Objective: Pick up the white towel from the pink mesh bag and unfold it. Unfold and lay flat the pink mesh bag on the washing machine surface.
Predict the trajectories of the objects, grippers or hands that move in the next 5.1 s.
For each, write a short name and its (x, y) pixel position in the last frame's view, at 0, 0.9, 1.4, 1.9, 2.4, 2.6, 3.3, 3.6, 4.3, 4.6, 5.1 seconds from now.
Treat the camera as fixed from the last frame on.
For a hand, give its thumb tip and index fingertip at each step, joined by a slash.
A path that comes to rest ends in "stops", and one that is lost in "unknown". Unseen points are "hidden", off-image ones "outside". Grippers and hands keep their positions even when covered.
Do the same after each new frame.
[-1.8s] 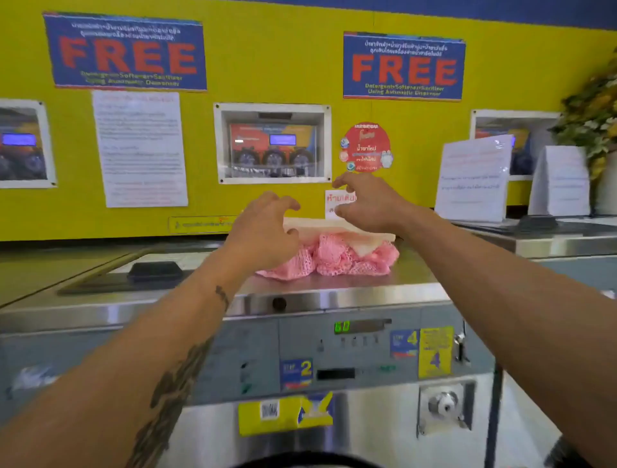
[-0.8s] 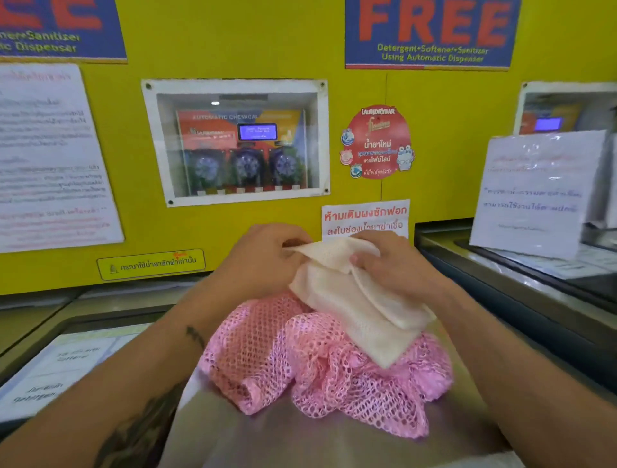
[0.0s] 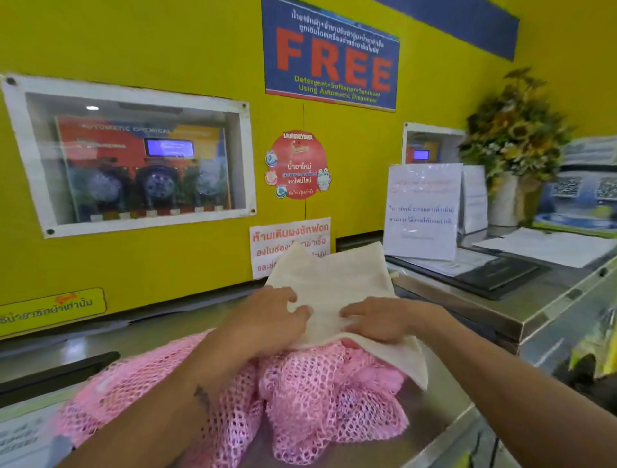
white towel: (342, 294) (347, 305) (285, 348) stops
pink mesh bag: (164, 386) (154, 365) (104, 431) (200, 355) (173, 336) (145, 331) (132, 366) (125, 367) (103, 345) (98, 340) (139, 405)
pink mesh bag: (328, 396) (268, 399) (205, 415) (366, 351) (240, 347) stops
left hand: (311, 304)/(297, 299) (174, 309)/(177, 287) (188, 390)/(161, 309) (200, 360)/(210, 309) (131, 316)/(139, 302) (53, 314)/(78, 295) (103, 394)/(103, 368) (5, 309)/(3, 315) (105, 383)/(98, 386) outside/(34, 304) (128, 390)/(118, 404)
right hand: (342, 327)/(340, 315) (369, 322)/(349, 307) (245, 355)/(224, 353) (329, 317)/(321, 272) (278, 307)/(270, 278) (194, 355)/(185, 338) (204, 356)/(197, 344) (211, 269)/(203, 275) (195, 302)/(184, 293) (238, 304)/(228, 307) (200, 397)/(190, 368)

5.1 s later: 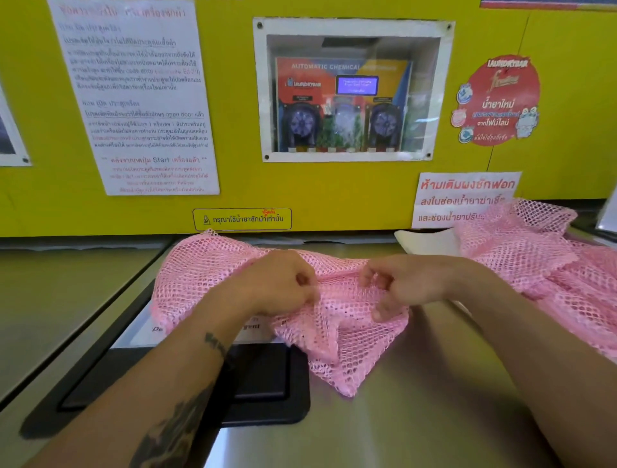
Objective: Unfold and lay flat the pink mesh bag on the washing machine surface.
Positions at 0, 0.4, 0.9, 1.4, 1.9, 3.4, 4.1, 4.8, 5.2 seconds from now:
pink mesh bag: (318, 304) (304, 272) (298, 316) (284, 312) (288, 315) (286, 302) (297, 323) (247, 366) (260, 362)
left hand: (322, 288)/(315, 295) (281, 210)/(284, 232) (298, 265)/(276, 237) (263, 268)/(253, 249) (198, 298)/(178, 315) (161, 226)/(151, 180) (178, 313)/(172, 298) (93, 308)/(114, 303) (173, 307)/(159, 288)
right hand: (374, 314)/(363, 288) (393, 284)/(388, 264) (408, 241)/(399, 236) (338, 266)/(320, 260) (383, 289)/(377, 277) (319, 303)/(331, 266) (263, 303)/(270, 274) (249, 294)/(244, 275) (307, 312)/(311, 270)

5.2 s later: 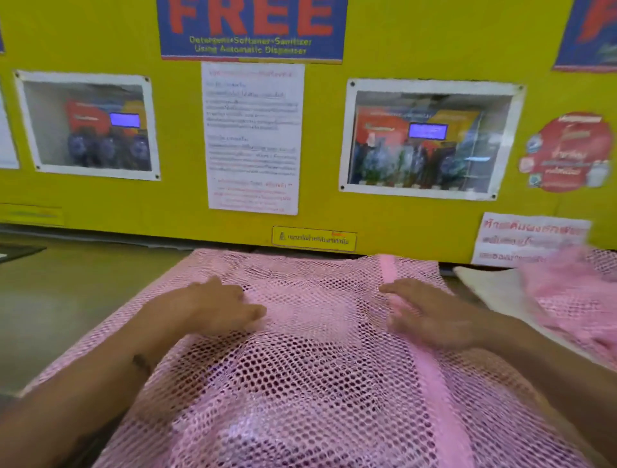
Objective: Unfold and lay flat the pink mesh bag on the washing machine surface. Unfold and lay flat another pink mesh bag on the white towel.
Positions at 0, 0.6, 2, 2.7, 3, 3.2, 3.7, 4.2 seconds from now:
pink mesh bag: (323, 367) (336, 358) (565, 283) stops
pink mesh bag: (574, 294) (574, 294) (574, 294) outside outside outside outside outside
left hand: (274, 301)/(254, 286) (355, 317)/(338, 294) (374, 309)/(361, 285) (574, 308)/(548, 272) (580, 316)/(576, 309) (495, 238)/(504, 245) (542, 315)/(550, 265) (477, 213)/(485, 212)
right hand: (386, 320)/(381, 288) (422, 300)/(422, 276) (405, 319)/(404, 291) (605, 327)/(581, 282) outside/(610, 273) outside/(615, 281) outside/(607, 309) outside

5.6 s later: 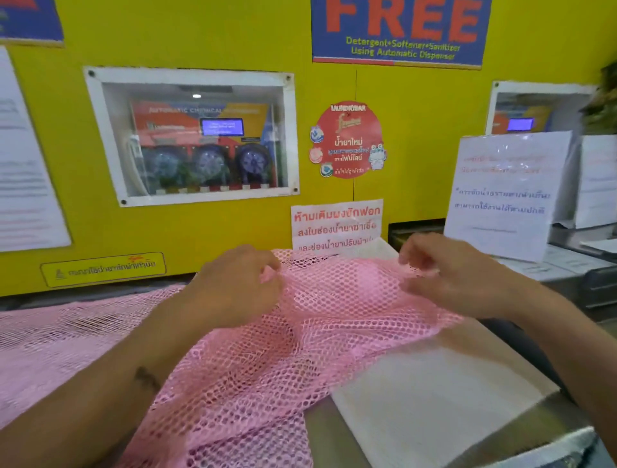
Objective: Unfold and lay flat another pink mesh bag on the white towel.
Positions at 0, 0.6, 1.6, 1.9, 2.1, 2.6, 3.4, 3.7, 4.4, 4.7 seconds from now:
pink mesh bag: (304, 338) (333, 340) (332, 389) (319, 373) (308, 373) (253, 375) (28, 413) outside outside outside
left hand: (292, 287)/(285, 263) (333, 373)/(324, 344) (280, 288)/(287, 280) (217, 307)/(202, 273) (195, 327)/(171, 298) (152, 349)/(126, 346) outside outside outside outside
right hand: (401, 298)/(393, 274) (400, 300)/(399, 290) (380, 285)/(375, 272) (402, 281)/(396, 272) (328, 266)/(312, 252) (213, 285)/(214, 291) (55, 211)/(53, 196) outside outside outside

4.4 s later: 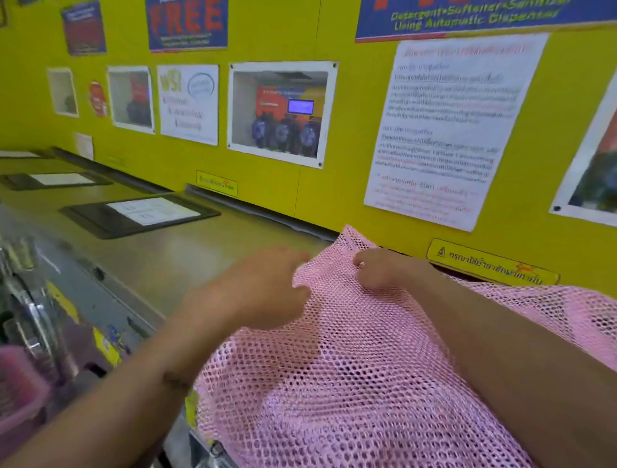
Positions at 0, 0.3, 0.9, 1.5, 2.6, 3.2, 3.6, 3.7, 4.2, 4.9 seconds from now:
pink mesh bag: (366, 371) (407, 376) outside outside outside (347, 373) (322, 365) (305, 356) (329, 340) (329, 340)
left hand: (319, 294)/(316, 253) (345, 331)/(327, 293) outside outside outside (264, 309)/(315, 263) (332, 307)/(329, 275) (335, 316)/(328, 287) (337, 304)/(321, 280) outside
right hand: (357, 272)/(358, 267) (392, 266)/(382, 251) outside outside outside (411, 233)/(394, 215) (363, 252)/(364, 236) (368, 277)/(377, 269) (370, 291)/(380, 272) outside

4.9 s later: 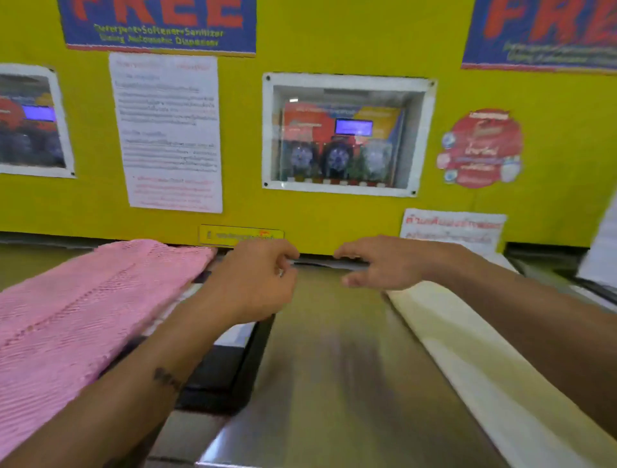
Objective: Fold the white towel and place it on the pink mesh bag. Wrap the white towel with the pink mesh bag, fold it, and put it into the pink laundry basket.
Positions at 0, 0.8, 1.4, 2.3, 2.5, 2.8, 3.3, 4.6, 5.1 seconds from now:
white towel: (492, 367) (486, 353) (378, 348) outside outside outside outside hidden hidden
pink mesh bag: (77, 318) (77, 318) (77, 318) (77, 318) (77, 318) outside outside (92, 302) (103, 319)
left hand: (292, 268)/(301, 257) (391, 334)/(373, 299) (302, 307)/(298, 310) outside outside outside outside outside/(5, 209) (15, 323)/(22, 273)
right hand: (338, 278)/(332, 254) (465, 303)/(450, 286) (416, 298)/(396, 295) (49, 330)/(71, 307) (58, 332)/(75, 308) outside outside (103, 225)/(115, 206) (88, 260)/(106, 248)

